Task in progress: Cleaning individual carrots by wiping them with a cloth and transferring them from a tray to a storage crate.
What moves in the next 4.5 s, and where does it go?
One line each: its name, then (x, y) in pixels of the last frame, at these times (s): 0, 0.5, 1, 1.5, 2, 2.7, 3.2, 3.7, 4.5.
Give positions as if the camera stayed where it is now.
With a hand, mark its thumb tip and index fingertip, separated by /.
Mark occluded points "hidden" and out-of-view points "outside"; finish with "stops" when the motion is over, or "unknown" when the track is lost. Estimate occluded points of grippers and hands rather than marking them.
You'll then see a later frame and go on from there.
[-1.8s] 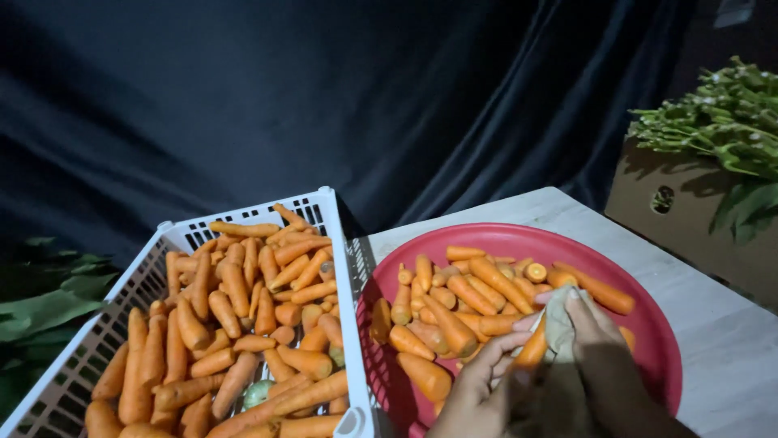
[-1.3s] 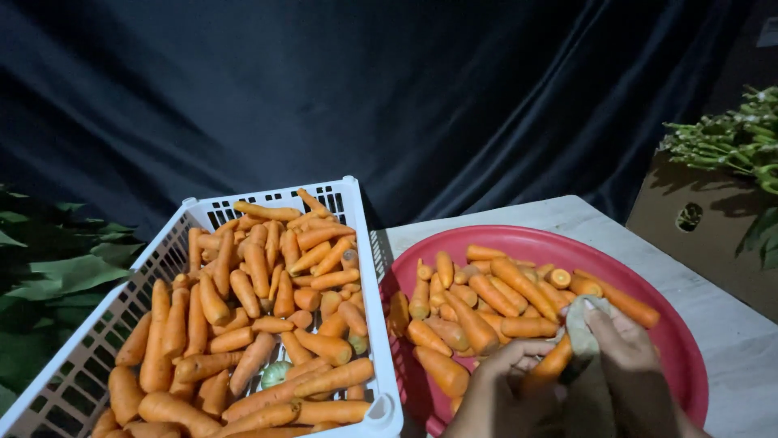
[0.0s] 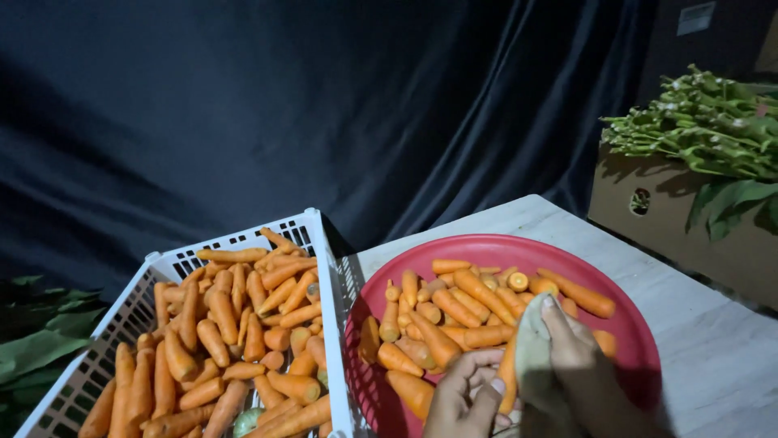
tapered orange carrot: (509, 371) (512, 375) (501, 382) (520, 360) (513, 374) (500, 371) (499, 362) (514, 387) (517, 369)
grey-green wiping cloth: (536, 359) (541, 366) (530, 360) (552, 354) (538, 357) (531, 362) (540, 363) stops
left hand: (504, 381)/(506, 359) (522, 400)/(520, 365) (524, 394)/(511, 358) (524, 400)/(514, 363) (529, 406)/(512, 359) (490, 373)/(502, 357) (491, 370)/(504, 355) (528, 408)/(519, 364) (523, 401)/(515, 362)
right hand: (546, 303)/(540, 308) (555, 304)/(543, 298) (523, 322)/(521, 324) (558, 297)/(529, 315) (530, 318)/(532, 307) (533, 314)/(522, 310) (551, 301)/(520, 318) (534, 326)/(517, 329) (535, 307)/(516, 335)

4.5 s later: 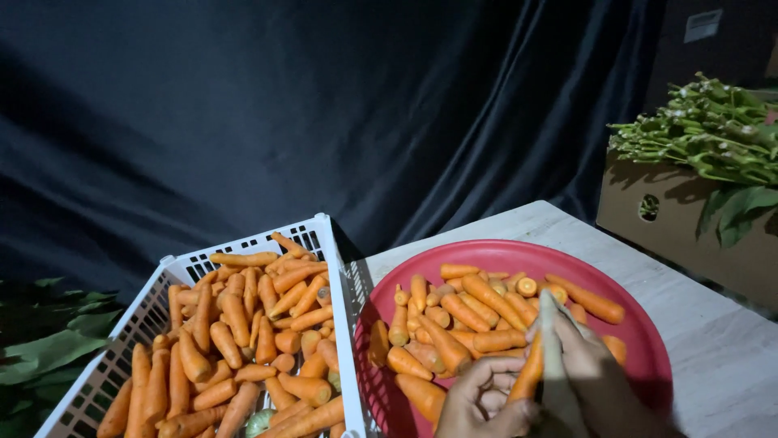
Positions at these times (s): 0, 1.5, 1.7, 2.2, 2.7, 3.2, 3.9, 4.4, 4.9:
tapered orange carrot: (530, 370) (523, 394) (526, 389) (528, 378) (505, 366) (517, 411) (525, 371) (505, 352) (505, 359)
grey-green wiping cloth: (556, 369) (540, 367) (548, 373) (558, 376) (549, 370) (519, 365) (545, 362) (535, 369) (529, 379)
left hand: (536, 401)/(528, 363) (532, 400)/(521, 359) (539, 408)/(523, 365) (527, 408)/(526, 369) (507, 389)/(505, 356) (503, 378)/(524, 385) (530, 400)/(516, 384) (501, 377)/(506, 372) (507, 381)/(505, 367)
right hand: (548, 309)/(528, 336) (525, 337)/(523, 328) (537, 322)/(529, 314) (558, 302)/(536, 333) (573, 293)/(532, 314) (509, 350)/(490, 332) (537, 358)/(535, 319) (520, 330)/(522, 314) (525, 331)/(541, 299)

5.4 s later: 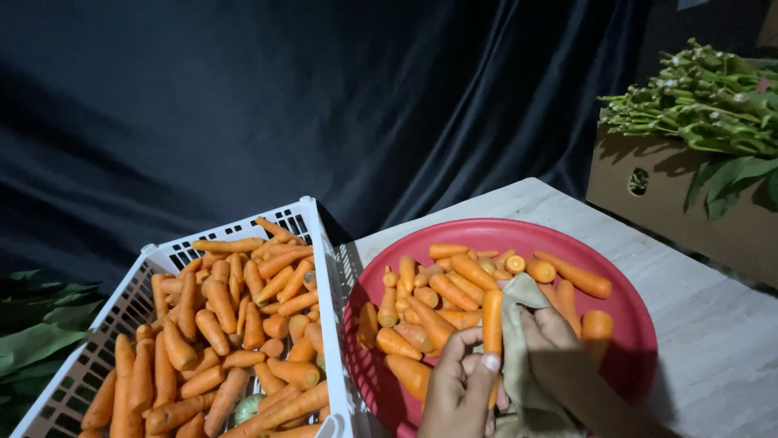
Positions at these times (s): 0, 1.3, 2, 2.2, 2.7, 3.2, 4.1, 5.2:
tapered orange carrot: (492, 335) (515, 350) (488, 338) (499, 371) (511, 340) (522, 340) (516, 336) (498, 342)
grey-green wiping cloth: (520, 355) (531, 328) (513, 367) (513, 376) (532, 383) (550, 367) (544, 392) (537, 394)
left hand: (492, 350)/(499, 337) (529, 382)/(527, 352) (482, 343)/(498, 315) (499, 353)/(504, 312) (519, 373)/(522, 314) (518, 367)/(533, 324) (512, 374)/(520, 343) (503, 357)/(495, 360)
right hand: (513, 311)/(516, 281) (519, 308)/(499, 315) (563, 329)/(533, 286) (495, 327)/(480, 287) (521, 298)/(494, 298) (547, 275)/(520, 298) (537, 281)/(505, 291) (515, 290)/(485, 316)

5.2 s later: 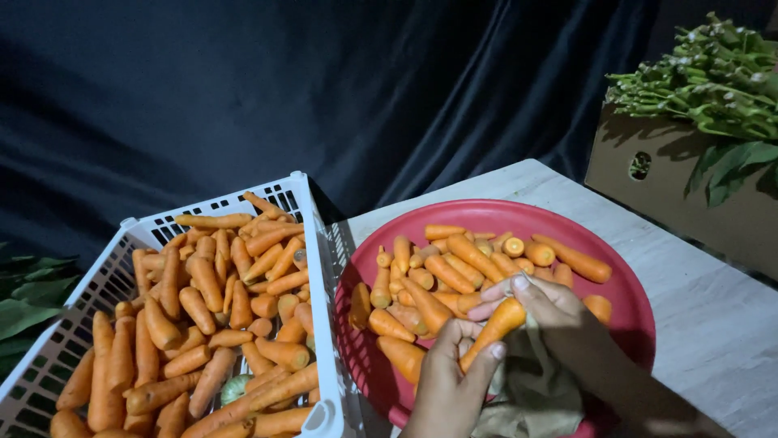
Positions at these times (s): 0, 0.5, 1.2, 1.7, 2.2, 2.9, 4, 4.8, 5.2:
tapered orange carrot: (495, 330) (487, 312) (505, 332) (493, 326) (512, 334) (480, 307) (509, 322) (517, 325) (488, 295)
grey-green wiping cloth: (532, 383) (522, 364) (533, 376) (513, 380) (536, 385) (500, 400) (530, 386) (537, 375) (497, 368)
left hand: (499, 345)/(490, 348) (469, 323)/(491, 326) (495, 342)/(512, 331) (496, 347)/(499, 317) (498, 348)/(505, 317) (481, 339)/(480, 304) (512, 376)/(506, 309) (513, 376)/(513, 308) (488, 345)/(480, 293)
right hand: (515, 277)/(481, 302) (528, 272)/(485, 271) (526, 276)/(496, 290) (502, 301)/(481, 268) (518, 277)/(489, 283) (481, 326)/(479, 268) (527, 274)/(497, 280) (542, 260)/(501, 296) (479, 314)/(485, 278)

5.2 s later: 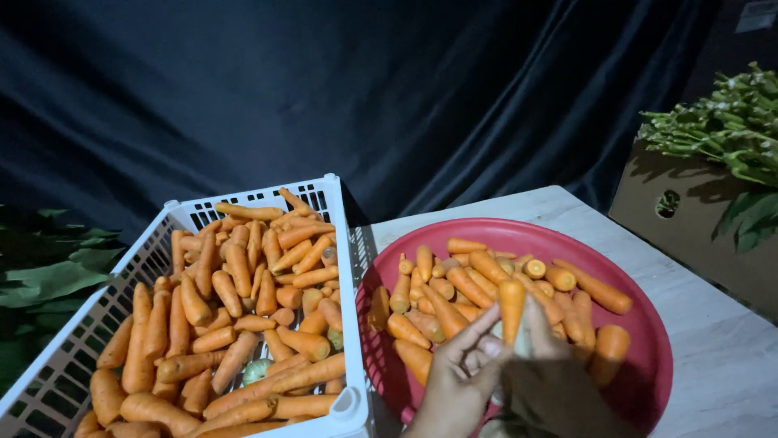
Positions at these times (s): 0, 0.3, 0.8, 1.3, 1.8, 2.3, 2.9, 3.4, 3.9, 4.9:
tapered orange carrot: (511, 311) (523, 308) (486, 340) (501, 339) (483, 343) (476, 333) (503, 362) (525, 382) (526, 370) (493, 323)
grey-green wiping cloth: (513, 383) (522, 399) (510, 401) (524, 411) (518, 419) (520, 409) (535, 418) (560, 411) (559, 411) (532, 433)
left hand: (507, 359)/(503, 309) (510, 364)/(514, 317) (503, 347)/(483, 329) (502, 349)/(490, 309) (501, 349)/(486, 345) (487, 344)/(486, 323) (515, 360)/(524, 356) (544, 391)/(506, 407) (519, 367)/(522, 407) (504, 329)/(481, 352)
right hand: (501, 329)/(508, 295) (506, 328)/(501, 312) (493, 366)/(502, 367) (503, 368)/(491, 357) (497, 377)/(514, 365) (501, 351)/(495, 362) (518, 325)/(492, 320) (526, 323)/(515, 363) (519, 313)/(517, 356) (502, 338)/(479, 351)

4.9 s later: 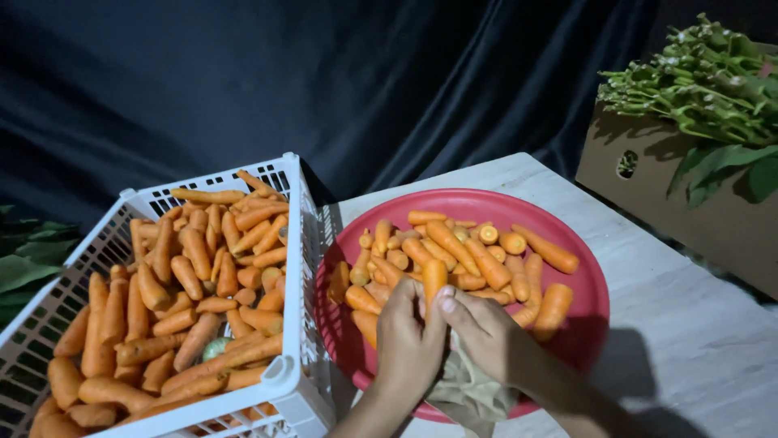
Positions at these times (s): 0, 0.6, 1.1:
tapered orange carrot: (434, 285) (449, 211) (487, 235)
left hand: (443, 289)/(424, 313) (462, 208)/(441, 234) (481, 224)/(471, 240)
right hand: (443, 298)/(426, 313) (419, 344)/(434, 333) (436, 341)/(428, 334)

